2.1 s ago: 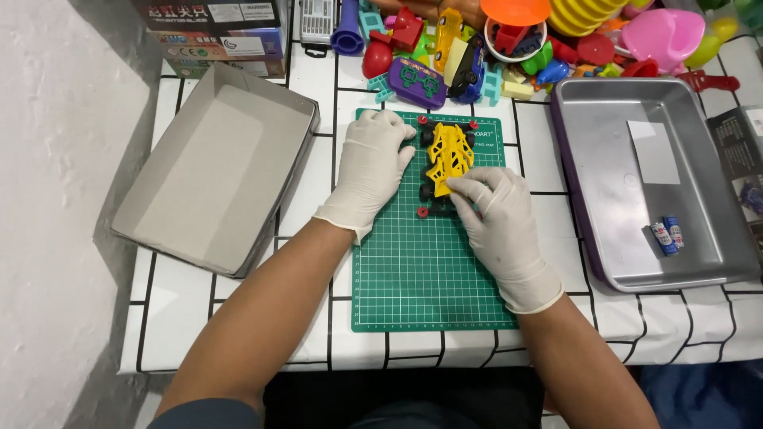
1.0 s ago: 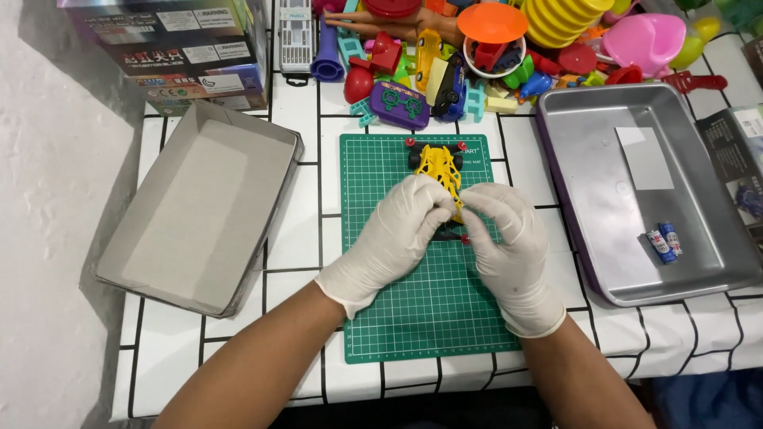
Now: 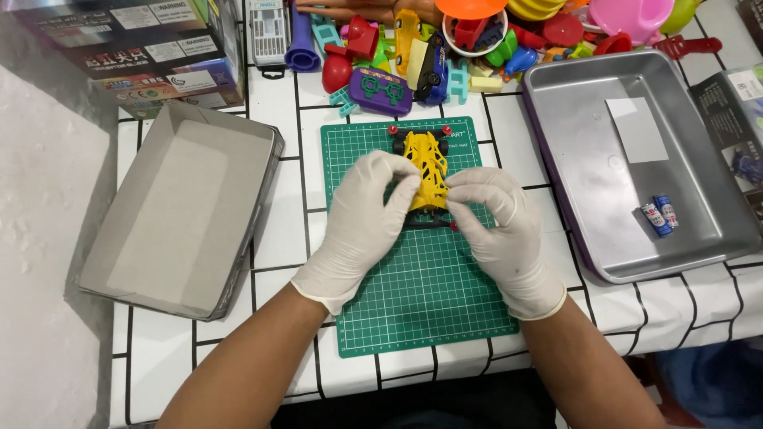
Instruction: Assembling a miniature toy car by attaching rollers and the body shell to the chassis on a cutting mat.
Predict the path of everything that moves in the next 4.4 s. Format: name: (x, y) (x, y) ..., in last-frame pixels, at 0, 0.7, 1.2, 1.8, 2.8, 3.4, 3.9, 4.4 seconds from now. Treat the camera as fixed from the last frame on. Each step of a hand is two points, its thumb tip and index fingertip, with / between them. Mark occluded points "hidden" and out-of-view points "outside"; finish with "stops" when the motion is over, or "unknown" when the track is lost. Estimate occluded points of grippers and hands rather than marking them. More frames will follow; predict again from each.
yellow toy race car: (424, 172) (427, 168) (410, 138) (389, 148) (400, 155) (406, 163) (417, 181) (386, 143)
left hand: (415, 174)/(417, 178) (431, 183)/(408, 181) (420, 166)/(398, 142) (421, 175)/(386, 143) (427, 184)/(406, 145) (431, 191)/(410, 151) (439, 198)/(418, 159) (422, 172)/(384, 138)
right hand: (443, 195)/(447, 192) (454, 189)/(454, 184) (444, 208)/(453, 206) (438, 190)/(442, 190) (443, 188)/(451, 191) (445, 189)/(453, 187) (453, 189)/(452, 185) (437, 195)/(443, 188)

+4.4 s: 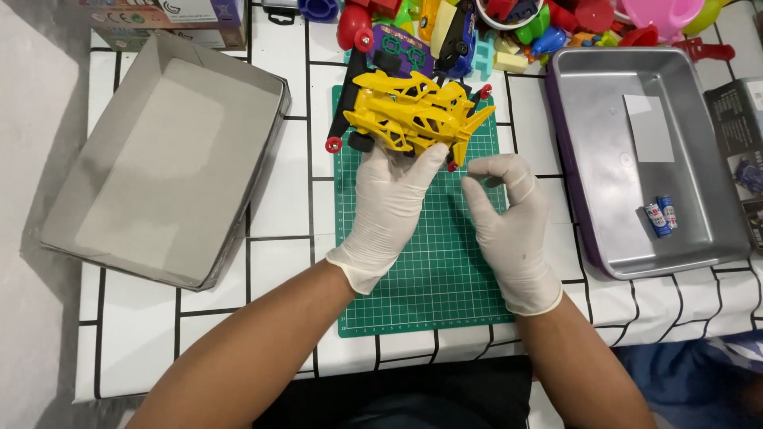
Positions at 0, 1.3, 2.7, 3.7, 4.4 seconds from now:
yellow toy race car: (412, 113) (416, 113) (449, 168) (436, 171) (437, 162)
left hand: (451, 149)/(410, 108) (436, 137)/(410, 115) (441, 185)/(432, 150) (427, 190)/(414, 154) (430, 181)/(412, 149)
right hand: (462, 176)/(470, 169) (483, 170)/(483, 175) outside outside (732, 267)/outside

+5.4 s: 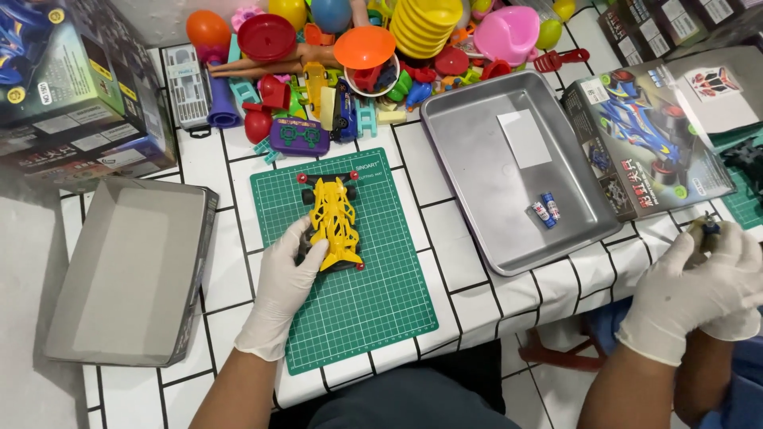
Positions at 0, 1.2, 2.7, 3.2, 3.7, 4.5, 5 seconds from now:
yellow toy race car: (334, 222) (316, 214) (318, 234) (294, 220) (289, 214) (290, 213) (305, 219)
blue screwdriver: (709, 231) (451, 268) (418, 237) (440, 250) (381, 277) (404, 269) (408, 276)
left hand: (326, 240)/(315, 213) (333, 239)/(325, 205) (342, 259)/(330, 221) (321, 239)/(316, 214) (314, 235)/(309, 206) (314, 235)/(303, 203) (329, 244)/(321, 210)
right hand: (696, 232)/(718, 227) (441, 282)/(431, 251) (420, 251)/(414, 230) (432, 267)/(419, 239) (417, 286)/(381, 276) (420, 281)/(368, 274) (406, 290)/(390, 258)

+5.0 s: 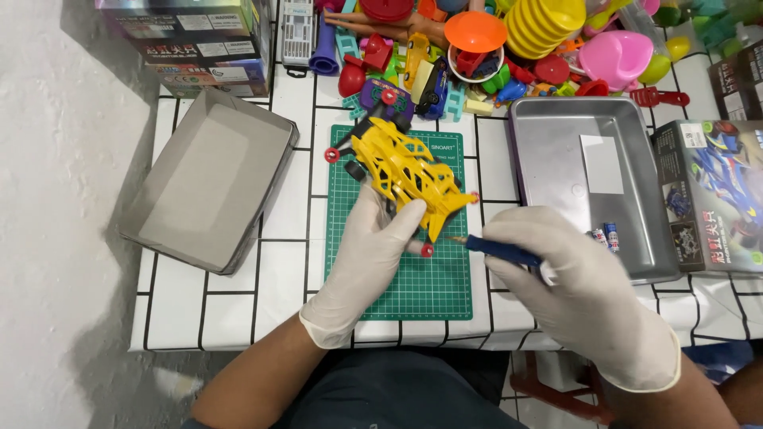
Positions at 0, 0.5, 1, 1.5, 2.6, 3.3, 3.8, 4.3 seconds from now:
yellow toy race car: (403, 174) (452, 286) (454, 288) (454, 288) (453, 286) (454, 286) (454, 289) (469, 328)
blue screwdriver: (501, 250) (551, 194) (549, 193) (540, 190) (546, 192) (541, 188) (531, 194) (492, 208)
left hand: (424, 202)/(416, 171) (449, 309)/(461, 270) (452, 311)/(462, 271) (452, 312)/(463, 274) (451, 309)/(466, 277) (452, 312)/(462, 279) (451, 313)/(464, 277) (459, 336)/(481, 322)
right hand: (492, 264)/(488, 229) (554, 204)/(574, 162) (552, 201)/(569, 159) (543, 202)/(557, 157) (550, 200)/(568, 158) (542, 201)/(556, 148) (515, 210)/(539, 158) (500, 220)/(501, 171)

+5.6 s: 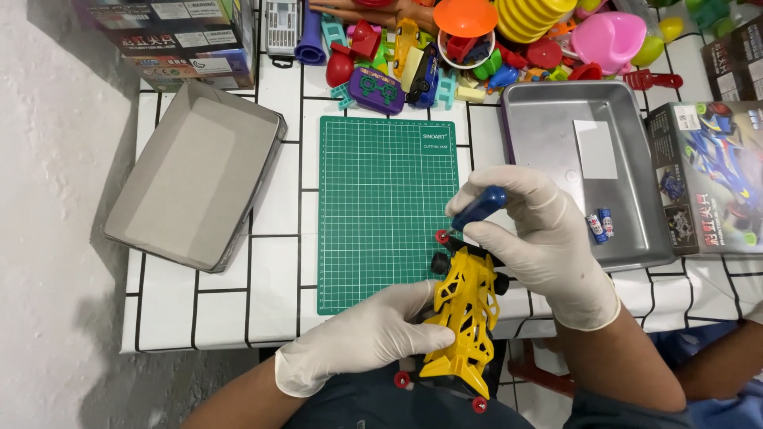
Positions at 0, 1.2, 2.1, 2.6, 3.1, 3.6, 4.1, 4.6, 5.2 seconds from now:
yellow toy race car: (465, 318) (358, 235) (203, 166) (216, 154) (381, 189) stops
shallow gray cardboard box: (197, 175) (197, 175) (197, 175) (197, 175) (208, 177) (373, 198) (398, 198) stops
blue screwdriver: (478, 209) (625, 214) stops
sticker sheet with white backing: (595, 149) (595, 149) (595, 149) (595, 149) (595, 149) (595, 149) (595, 149) (595, 149) (613, 137)
left hand: (458, 328)/(475, 315) (358, 253)/(366, 227) (204, 174)/(204, 158) (198, 149)/(200, 138) (161, 159)/(157, 154) (326, 197)/(317, 180) (394, 176)/(366, 131) (576, 151)/(593, 110) (596, 147)/(600, 121)
right hand: (468, 228)/(473, 180) (624, 225)/(630, 221) (247, 231)/(232, 179) (228, 231)/(224, 196) (239, 201)/(251, 188) (422, 198)/(412, 189) (496, 178)/(501, 152) (584, 161)/(616, 149) (599, 154)/(642, 126)

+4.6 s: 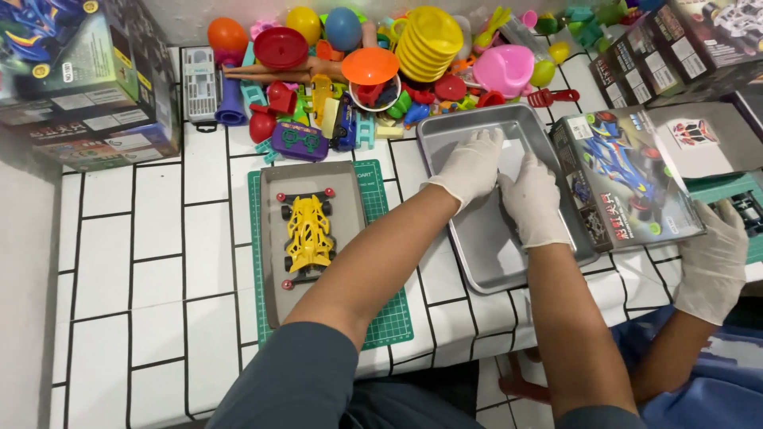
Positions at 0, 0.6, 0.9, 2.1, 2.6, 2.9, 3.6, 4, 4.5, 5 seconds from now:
shallow gray cardboard box: (314, 241) (314, 241) (314, 241) (314, 243) (312, 239) (314, 235) (399, 210) (527, 222) (739, 354) outside
sticker sheet with white backing: (511, 158) (517, 154) (477, 136) (333, 225) stops
left hand: (490, 170)/(497, 132) (505, 164)/(505, 140) (474, 141)/(472, 148) (269, 264)/(258, 238) (269, 253)/(258, 234) (268, 252)/(258, 234) (334, 224)/(319, 190) (449, 236)/(425, 175) (677, 304)/(655, 251) outside
right hand: (500, 177)/(526, 163) (509, 170)/(540, 141) (463, 178)/(474, 145) (358, 260)/(369, 238) (354, 249)/(368, 234) (352, 250)/(365, 232) (454, 242)/(455, 203) (607, 260)/(603, 208) outside outside

